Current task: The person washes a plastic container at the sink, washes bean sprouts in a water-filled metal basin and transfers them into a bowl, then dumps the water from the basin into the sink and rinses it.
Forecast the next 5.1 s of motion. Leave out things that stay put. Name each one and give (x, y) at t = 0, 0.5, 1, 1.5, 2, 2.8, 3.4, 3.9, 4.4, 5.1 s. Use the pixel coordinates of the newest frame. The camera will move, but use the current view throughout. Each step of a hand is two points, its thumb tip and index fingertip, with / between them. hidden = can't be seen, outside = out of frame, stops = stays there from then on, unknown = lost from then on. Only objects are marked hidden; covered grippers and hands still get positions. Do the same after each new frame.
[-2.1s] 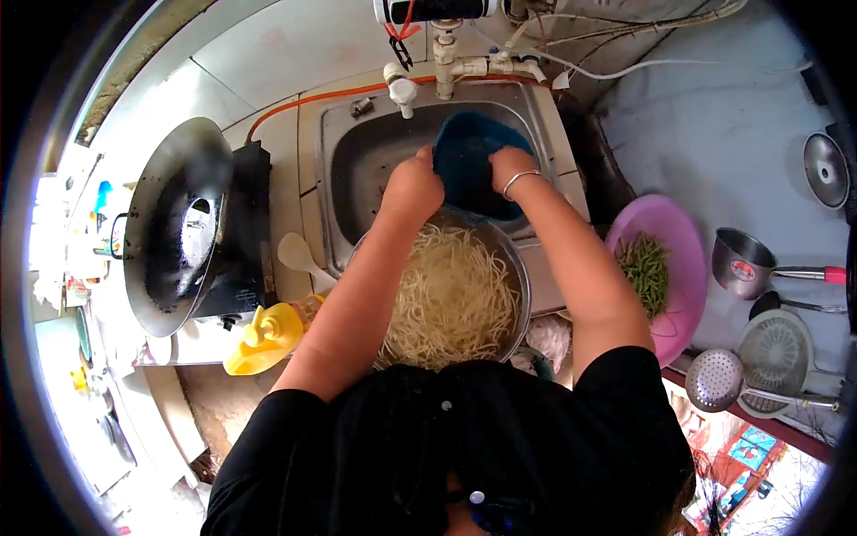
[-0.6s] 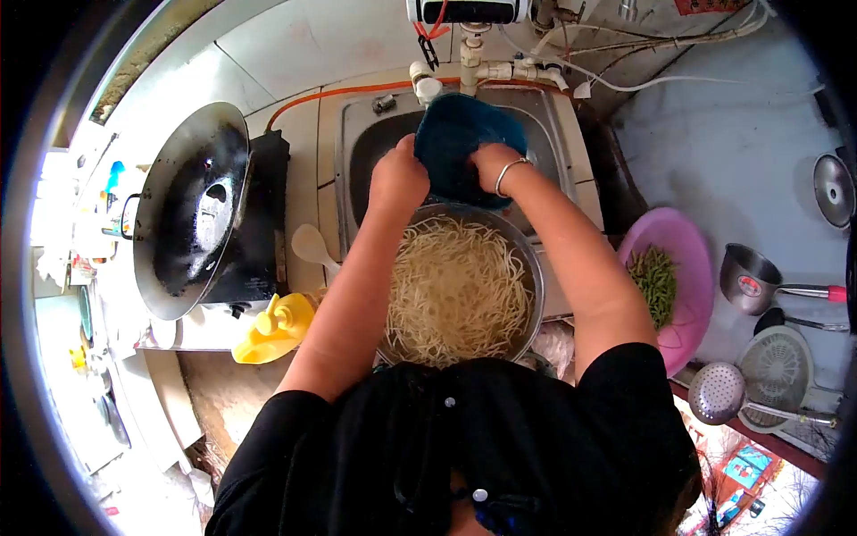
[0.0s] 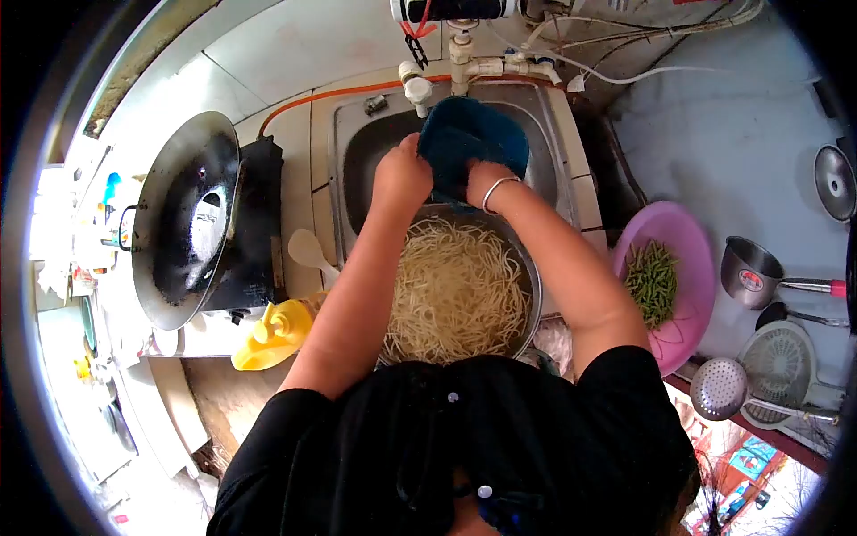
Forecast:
teal plastic container: (473, 147) (477, 152) (494, 148) (460, 146) (472, 136) (504, 130) (499, 108) (504, 137) (456, 135) (457, 154)
steel wool scrubber: (465, 178) (487, 166) (512, 153) (537, 140) hidden hidden hidden hidden hidden hidden
left hand: (418, 156)/(418, 135) (419, 155)/(418, 136) (424, 158)/(425, 142) (403, 158)/(402, 132) (410, 144)/(412, 117) (441, 177)/(428, 154) (462, 193)/(452, 167) (420, 137)/(403, 103) (425, 96)/(420, 73) (433, 95)/(403, 88)
right hand: (468, 189)/(475, 177) (522, 173)/(515, 169) (432, 147)/(424, 140) (525, 143)/(531, 131) (568, 244)/(573, 218) (530, 162)/(533, 154) (541, 146)/(564, 113) (525, 166)/(535, 155) (480, 159)/(479, 153) (486, 176)/(483, 175)

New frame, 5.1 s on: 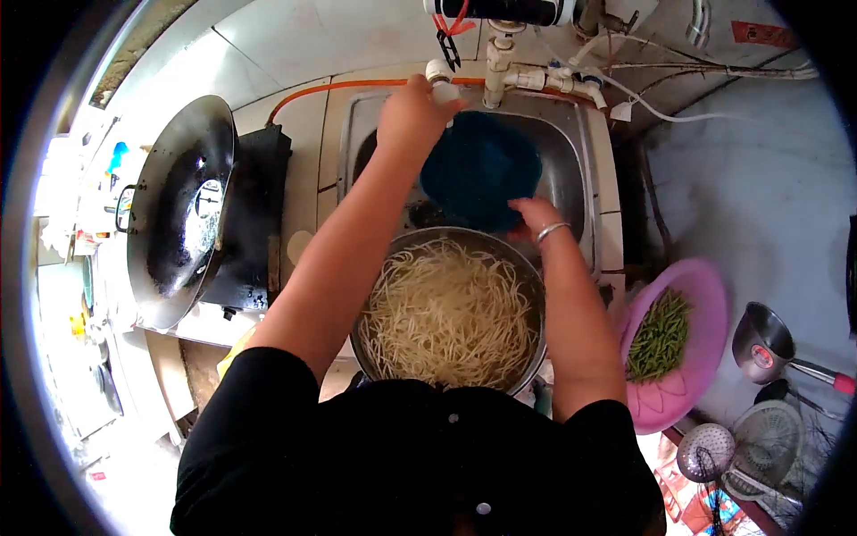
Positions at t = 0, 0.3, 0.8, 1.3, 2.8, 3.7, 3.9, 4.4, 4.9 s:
teal plastic container: (481, 170) (474, 167) (484, 161) (470, 169) (345, 115) (107, 204) (81, 294) (165, 398) (189, 351)
white tap knob: (445, 92) (444, 95) (444, 95) (444, 95) (439, 73) (444, 90) (446, 86) stops
left hand: (462, 105)/(428, 91) (443, 175)/(417, 139) (449, 178)/(424, 142) (428, 173)/(420, 145) (283, 157)/(270, 118) (81, 206)/(83, 203) (65, 303)/(59, 295) (168, 428)/(178, 428) (197, 379)/(195, 385)
right hand: (509, 201)/(506, 198) (502, 193)/(501, 188) (507, 188)/(510, 183) (493, 195)/(495, 195) (441, 112)/(454, 86) (426, 110)/(455, 97) (422, 101)/(451, 82) (425, 105)/(447, 85) (421, 107)/(442, 92)

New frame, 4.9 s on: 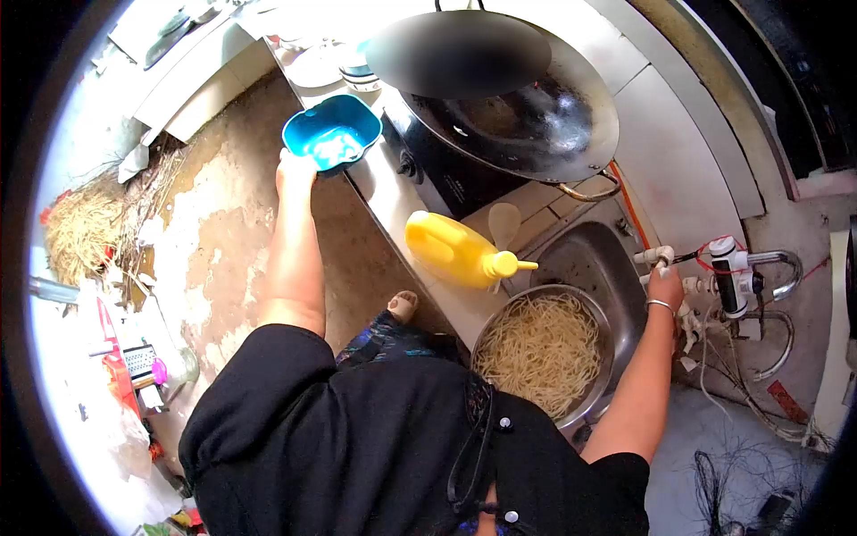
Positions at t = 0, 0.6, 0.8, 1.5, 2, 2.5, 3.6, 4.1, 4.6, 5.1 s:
teal plastic container: (332, 133) (341, 119) stops
handful of bean sprouts: hidden hidden hidden hidden hidden hidden (559, 372) (543, 363) (550, 375) (578, 379)
left hand: (306, 157)/(289, 153) (330, 126)/(293, 135) (325, 125)/(292, 131) (321, 138)/(293, 131) (321, 146)/(298, 136) (312, 119)/(303, 105) (557, 365)/(590, 349) (496, 370)/(549, 345) (528, 379)/(577, 356) (557, 384)/(606, 367)
right hand: (655, 267)/(665, 272) (654, 278)/(660, 262) (676, 287)/(668, 284) (652, 279)/(649, 274) (663, 284)/(667, 259) (651, 279)/(661, 287) (559, 385)/(578, 369) (539, 366)/(566, 358) (579, 367)/(571, 349) (604, 376)/(605, 357)

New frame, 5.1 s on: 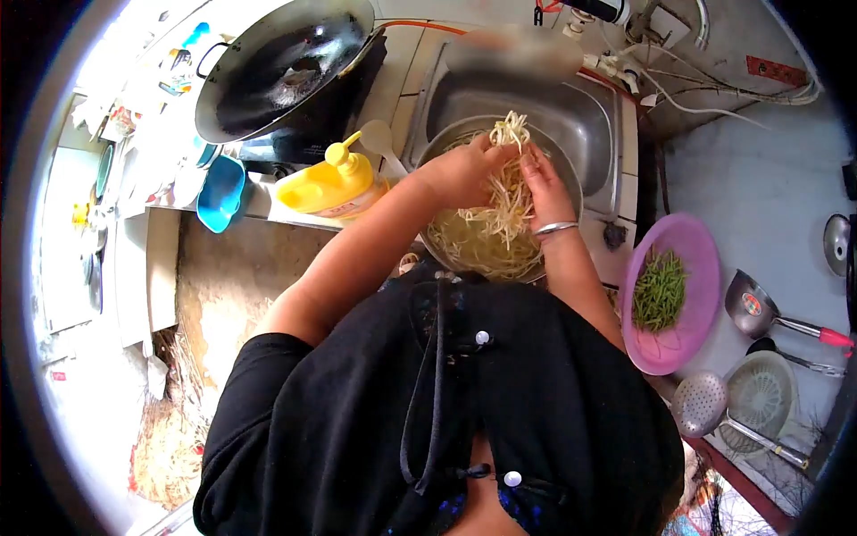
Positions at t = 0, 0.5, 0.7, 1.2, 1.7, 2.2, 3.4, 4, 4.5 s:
handful of bean sprouts: (508, 181) (524, 169) (521, 177) (524, 181) (324, 59) (172, 182) (227, 193) (225, 199) (222, 199)
left hand: (488, 200)/(517, 147) (500, 192)/(537, 138) (506, 200)/(538, 150) (502, 204)/(535, 154) (284, 87)/(280, 12) (157, 193)/(136, 163) (217, 206)/(218, 196) (216, 206)/(212, 197) (214, 212)/(209, 202)
right hand: (527, 156)/(524, 145) (545, 148)/(547, 127) (538, 156)/(542, 136) (543, 150)/(546, 131) (262, 20)/(292, 2) (140, 169)/(147, 162) (253, 190)/(258, 184) (269, 197)/(274, 193) (265, 189)/(268, 185)

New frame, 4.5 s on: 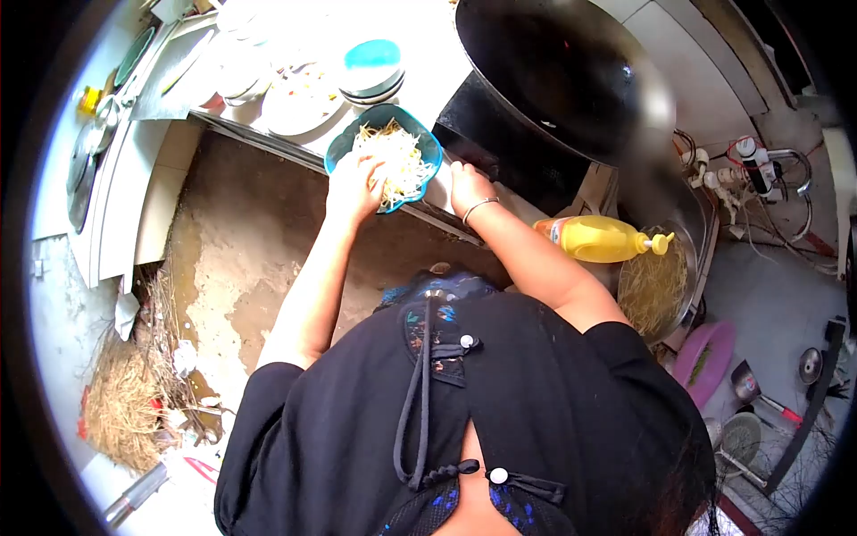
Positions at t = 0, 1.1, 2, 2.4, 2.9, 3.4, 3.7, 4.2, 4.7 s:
handful of bean sprouts: (391, 161) (373, 160) stops
handful of bean sprouts: hidden hidden hidden hidden (661, 287) (656, 291) (652, 293) (646, 297) (688, 292)
left hand: (383, 176)/(381, 159) (385, 137)/(385, 124) (689, 289)/(704, 277) (652, 291)/(653, 249) (667, 297)/(674, 269) (648, 282)/(652, 264) (637, 313)/(647, 276) (644, 301)/(660, 276) (675, 315)/(693, 306)
right hand: (460, 178)/(459, 172) (603, 276)/(597, 256) (676, 284)/(685, 273) (668, 283)/(662, 278) (665, 279)/(658, 269) (662, 303)/(656, 293) (648, 302)/(642, 294) (663, 284)/(644, 276) (687, 287)/(684, 276)

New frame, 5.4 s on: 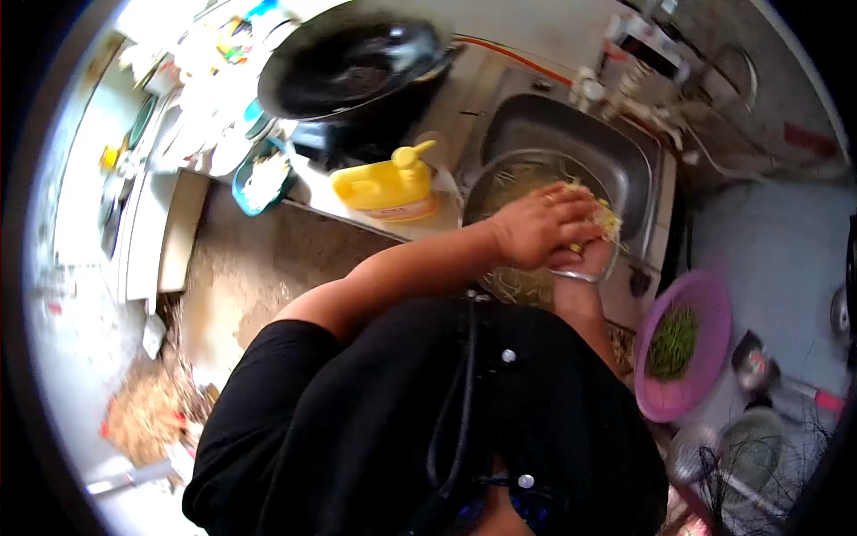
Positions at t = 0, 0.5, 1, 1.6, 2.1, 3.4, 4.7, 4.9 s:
handful of bean sprouts: (595, 221) (536, 74) (239, 120) (260, 182) (260, 173) (282, 170) stops
handful of bean sprouts: hidden hidden hidden hidden hidden (545, 223) (521, 251) (537, 242)
left hand: (575, 258)/(600, 226) (439, 141)/(449, 85) (204, 154)/(192, 135) (228, 181)/(228, 174) (238, 183)/(234, 181) (569, 180)/(591, 166) (526, 243)/(517, 231) (534, 246)/(539, 228)
right hand: (600, 218)/(587, 196) (503, 61)/(449, 43) (220, 108)/(208, 117) (225, 163)/(230, 173) (233, 175)/(230, 163) (572, 228)/(581, 209) (536, 239)/(517, 237) (546, 233)/(527, 224)

